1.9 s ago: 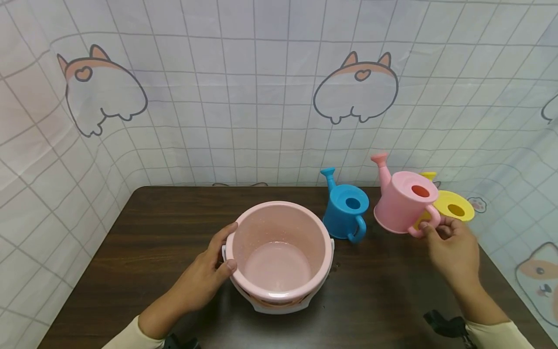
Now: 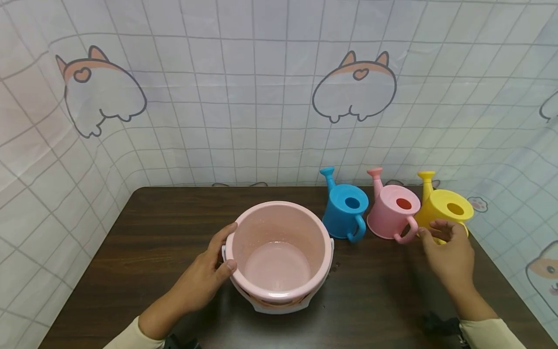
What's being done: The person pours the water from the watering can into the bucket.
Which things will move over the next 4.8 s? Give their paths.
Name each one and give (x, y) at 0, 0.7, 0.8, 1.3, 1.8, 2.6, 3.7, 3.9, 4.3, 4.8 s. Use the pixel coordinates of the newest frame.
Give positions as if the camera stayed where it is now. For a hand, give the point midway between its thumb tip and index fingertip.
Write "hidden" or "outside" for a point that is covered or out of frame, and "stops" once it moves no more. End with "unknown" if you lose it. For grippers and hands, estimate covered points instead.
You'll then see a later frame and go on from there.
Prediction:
yellow watering can: (444, 214) (444, 214) (444, 214) (443, 217) (443, 216) (454, 212) (446, 197) (434, 199) (414, 206) (392, 214)
right hand: (422, 224) (457, 228) (457, 229) (452, 232) (449, 234) (464, 231) (471, 211) (462, 211) (446, 214) (428, 218)

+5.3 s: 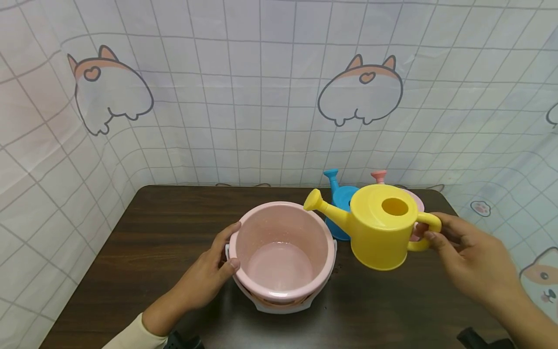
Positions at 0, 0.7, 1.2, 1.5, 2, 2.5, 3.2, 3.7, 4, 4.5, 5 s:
yellow watering can: (382, 226) (369, 230) (366, 230) (363, 229) (360, 228) stops
right hand: (414, 227) (404, 224) (402, 219) (397, 217) (392, 214) (390, 213) (386, 210) (385, 209) stops

